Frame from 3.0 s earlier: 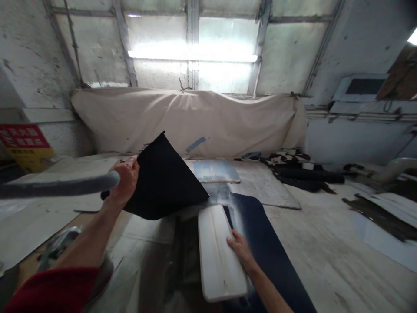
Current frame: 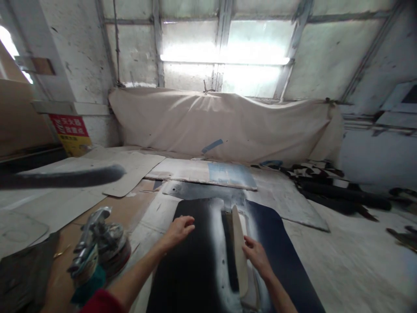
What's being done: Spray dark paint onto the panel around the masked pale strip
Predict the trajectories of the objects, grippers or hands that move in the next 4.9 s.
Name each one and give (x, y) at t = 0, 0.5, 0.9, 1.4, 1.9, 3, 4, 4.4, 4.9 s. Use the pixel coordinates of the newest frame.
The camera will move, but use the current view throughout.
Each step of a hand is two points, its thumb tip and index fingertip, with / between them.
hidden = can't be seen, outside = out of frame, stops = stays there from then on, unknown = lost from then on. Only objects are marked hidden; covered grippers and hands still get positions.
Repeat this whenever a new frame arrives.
black panel sheet: (192, 256) (201, 239) (201, 239) (192, 229) (202, 232) (196, 241) (189, 256) stops
pale rounded masking board: hidden (241, 240) (241, 239) (241, 240) (241, 241) (236, 247) (234, 253) stops
left hand: (195, 227)/(196, 224) (202, 204)/(199, 197) (201, 201)/(197, 198) (196, 185)/(194, 184) (207, 185)/(203, 184) (179, 275)/(174, 248) (159, 300)/(159, 265) (162, 297)/(164, 262) (163, 298)/(165, 263)

